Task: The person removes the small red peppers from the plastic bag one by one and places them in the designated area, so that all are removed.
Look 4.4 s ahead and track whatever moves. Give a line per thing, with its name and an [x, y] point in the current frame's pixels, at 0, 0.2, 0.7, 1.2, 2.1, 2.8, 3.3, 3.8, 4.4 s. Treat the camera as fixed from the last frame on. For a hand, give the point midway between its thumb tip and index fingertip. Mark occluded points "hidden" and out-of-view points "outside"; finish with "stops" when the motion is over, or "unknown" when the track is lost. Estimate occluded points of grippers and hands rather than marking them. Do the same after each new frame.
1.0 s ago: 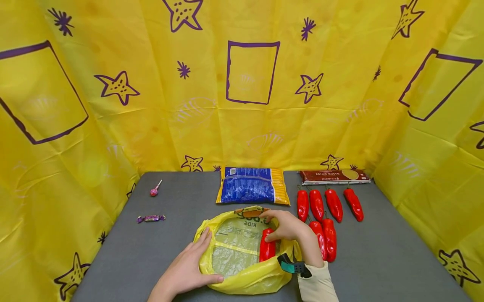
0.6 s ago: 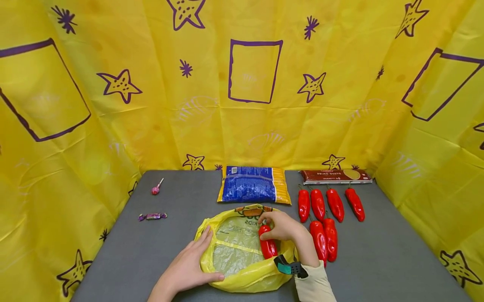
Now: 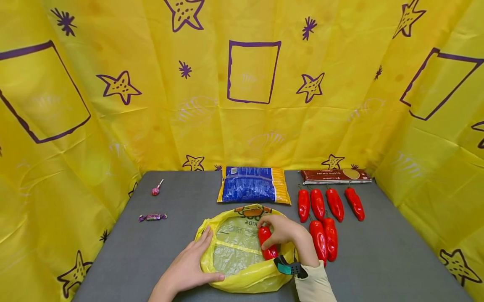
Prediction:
small red pepper: [267, 243] [267, 243] [263, 237] [259, 225] [267, 216] [298, 226] [344, 231] [357, 243] [357, 241]
right hand: [258, 242] [258, 241] [252, 227] [252, 213] [262, 200] [294, 212] [342, 216] [354, 229] [351, 227]

